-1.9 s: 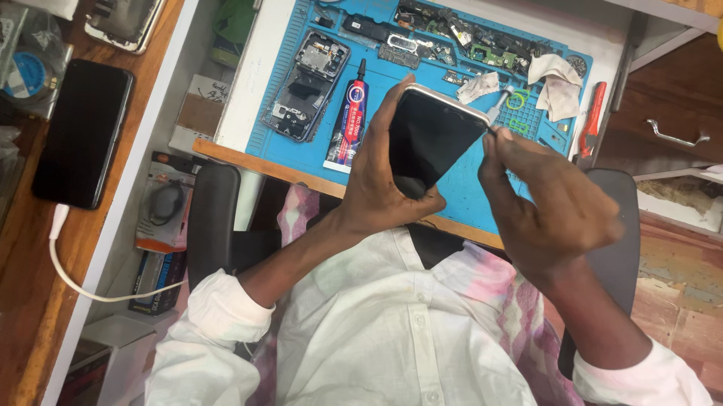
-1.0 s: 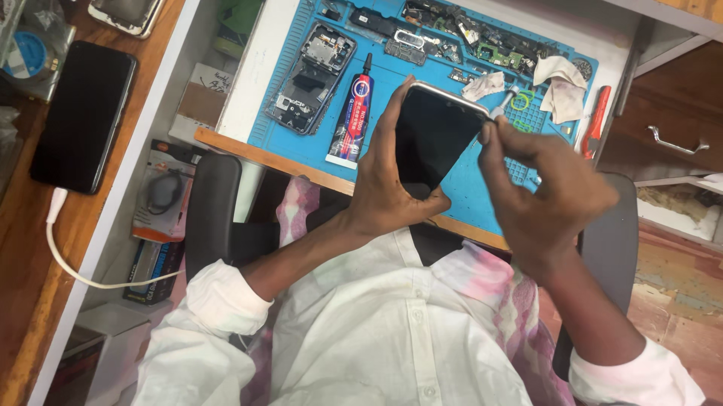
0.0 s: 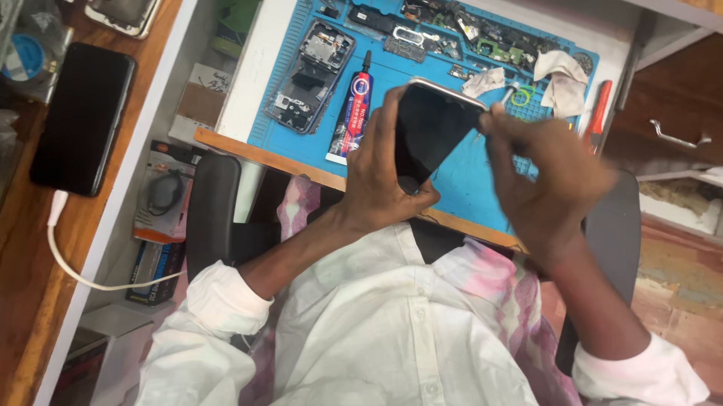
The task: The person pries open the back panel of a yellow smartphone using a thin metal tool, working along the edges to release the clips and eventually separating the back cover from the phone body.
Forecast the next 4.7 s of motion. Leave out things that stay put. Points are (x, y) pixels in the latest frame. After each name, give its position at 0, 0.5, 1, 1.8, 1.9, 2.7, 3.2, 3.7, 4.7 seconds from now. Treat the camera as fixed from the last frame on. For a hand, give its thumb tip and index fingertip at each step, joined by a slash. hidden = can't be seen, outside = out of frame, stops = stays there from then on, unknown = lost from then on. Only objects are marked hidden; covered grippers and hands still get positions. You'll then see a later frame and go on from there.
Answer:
yellow smartphone: (433, 130) (431, 134) (430, 142) (425, 140) (423, 141) (399, 114) (423, 137) (421, 151) (423, 131)
thin metal pry blade: (486, 111) (477, 115) (483, 126) (475, 118) (471, 121) (440, 130) (468, 117) (472, 138) (471, 101)
left hand: (427, 178)/(396, 85) (439, 203)/(403, 77) (443, 196)/(390, 91) (426, 184)/(382, 101) (431, 185)/(379, 102) (435, 171)/(357, 68) (445, 202)/(391, 85) (458, 189)/(384, 117) (431, 187)/(379, 86)
right hand: (487, 123)/(498, 129) (488, 113)/(489, 96) (482, 132)/(494, 136) (471, 119)/(481, 116) (468, 127)/(477, 132) (440, 139)/(451, 126) (474, 125)/(483, 111) (469, 149)/(479, 160) (477, 107)/(482, 109)

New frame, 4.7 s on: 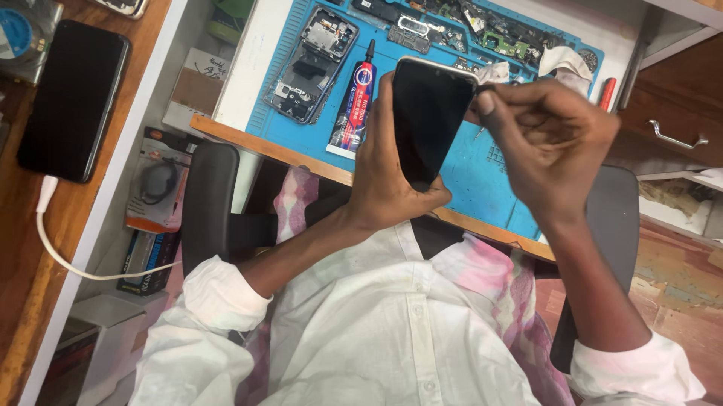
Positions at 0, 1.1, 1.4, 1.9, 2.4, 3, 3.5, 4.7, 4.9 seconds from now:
yellow smartphone: (430, 120) (433, 134) (435, 134) (437, 130) (409, 114) (400, 113) (415, 116) (429, 137) (424, 136)
thin metal pry blade: (482, 89) hidden hidden hidden (463, 115) hidden hidden hidden hidden
left hand: (436, 178)/(386, 71) (448, 194)/(412, 49) (443, 194)/(432, 66) (437, 192)/(431, 70) (410, 160)/(388, 45) (394, 157)/(373, 38) (411, 157)/(391, 41) (422, 180)/(424, 57) (432, 181)/(425, 57)
right hand: (488, 95)/(493, 97) (457, 129)/(453, 102) (456, 139)/(454, 95) (451, 134)/(454, 96) (468, 121)/(467, 95) (404, 187)/(410, 111) (413, 182)/(416, 130) (425, 197)/(424, 133) (431, 198)/(431, 143)

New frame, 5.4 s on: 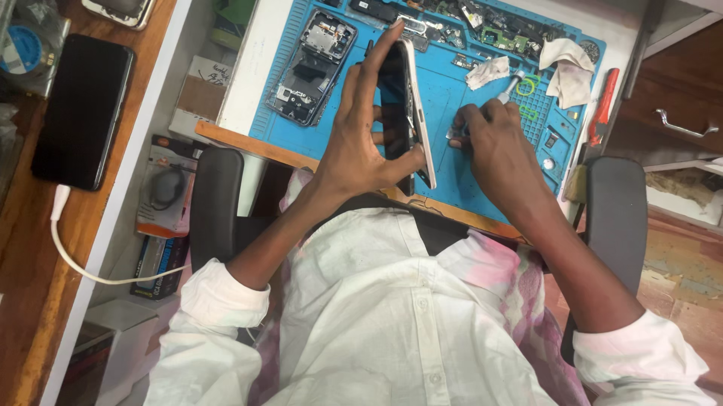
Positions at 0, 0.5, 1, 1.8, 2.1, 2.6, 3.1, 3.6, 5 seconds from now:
yellow smartphone: (409, 115) (410, 125) (412, 119) (449, 129) (447, 127) (443, 121) (435, 127) (429, 119) (422, 118)
thin metal pry blade: (458, 133) (461, 111) (443, 94) (478, 108) (491, 113) (486, 110) (482, 113) (474, 105) (463, 93)
left hand: (422, 151)/(388, 36) (422, 170)/(417, 66) (429, 174)/(416, 75) (453, 174)/(412, 88) (448, 170)/(413, 84) (446, 165)/(404, 73) (445, 162)/(398, 91) (438, 158)/(388, 84) (435, 163)/(380, 84)
right hand: (463, 138)/(462, 123) (467, 117)/(472, 91) (458, 98)/(459, 77) (494, 120)/(490, 118) (500, 109)/(501, 91) (496, 108)/(502, 89) (480, 122)/(485, 123) (484, 113)/(487, 95) (470, 104)/(473, 92)

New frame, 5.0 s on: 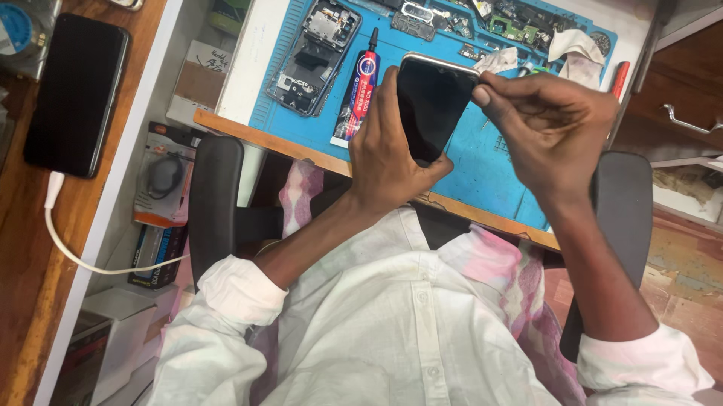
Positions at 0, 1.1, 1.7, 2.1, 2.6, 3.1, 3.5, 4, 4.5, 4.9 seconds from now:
yellow smartphone: (433, 107) (434, 100) (437, 103) (437, 108) (434, 103) (423, 94) (427, 100) stops
thin metal pry blade: (479, 81) (488, 77) (488, 88) (482, 93) (473, 84) (466, 85) (465, 92) hidden hidden hidden
left hand: (443, 155)/(389, 69) (434, 153)/(393, 58) (436, 156)/(397, 65) (436, 158)/(393, 71) (433, 156)/(390, 72) (424, 150)/(379, 46) (436, 152)/(384, 67) (437, 150)/(370, 76) (434, 150)/(372, 74) (432, 150)/(377, 75)
right hand: (486, 92)/(490, 80) (499, 78)/(506, 59) (500, 89)/(509, 77) (495, 106)/(493, 92) (487, 99)/(483, 79) (471, 84)/(478, 71) (464, 92)/(471, 101) (469, 89)/(472, 81) (471, 75)/(479, 71) (478, 76)/(484, 75)

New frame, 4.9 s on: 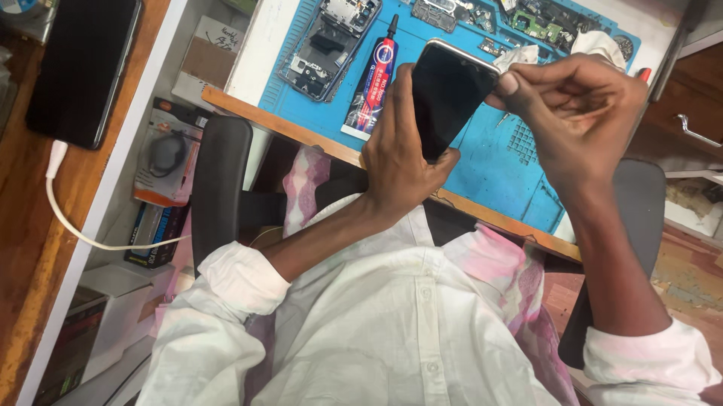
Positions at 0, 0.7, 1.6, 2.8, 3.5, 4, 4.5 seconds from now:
yellow smartphone: (448, 96) (445, 90) (449, 94) (458, 104) (461, 101) (410, 89) (415, 101)
thin metal pry blade: hidden (513, 87) hidden hidden hidden (518, 114) (485, 144)
left hand: (449, 146)/(401, 65) (445, 145)/(407, 49) (444, 144)/(427, 76) (461, 150)/(445, 38) (469, 149)/(451, 36) (393, 102)/(411, 25) (392, 116)/(417, 46)
right hand: (510, 73)/(516, 72) (527, 80)/(526, 59) (555, 73)/(558, 74) (480, 116)/(524, 89) (478, 122)/(528, 93) (529, 107)/(513, 104) (557, 96)/(562, 82)

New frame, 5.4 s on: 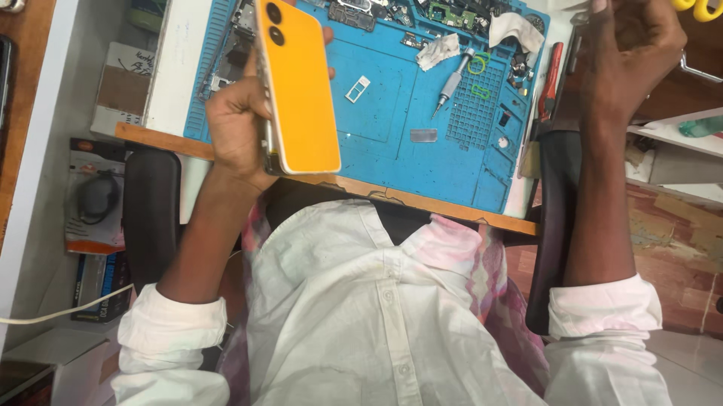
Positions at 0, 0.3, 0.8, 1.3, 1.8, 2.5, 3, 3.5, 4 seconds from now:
yellow smartphone: (298, 88) (276, 78) (276, 90) (344, 103) (395, 91) (398, 89) (397, 91) (402, 91) (383, 72)
thin metal pry blade: (424, 135) (424, 135) (420, 141) (417, 108) (445, 71) (443, 81) (438, 83) (440, 85) (463, 97)
crumpled white cloth: (581, 9) (517, 34) (507, 37) stops
left hand: (268, 104)/(296, 14) (246, 93)/(265, 5) (285, 135)/(239, 2) (355, 145)/(354, 54) (393, 141)/(408, 42) (393, 139)/(381, 27) (399, 138)/(357, 37) (397, 139)/(364, 43) (383, 128)/(340, 15)
right hand: outside/(609, 7) (540, 54)/(541, 21) (424, 146)/(419, 131) (421, 114)/(420, 96) (457, 68)/(456, 56) (449, 81)/(455, 70) (440, 87)/(450, 80) (437, 94)/(438, 91) (471, 86)/(468, 75)

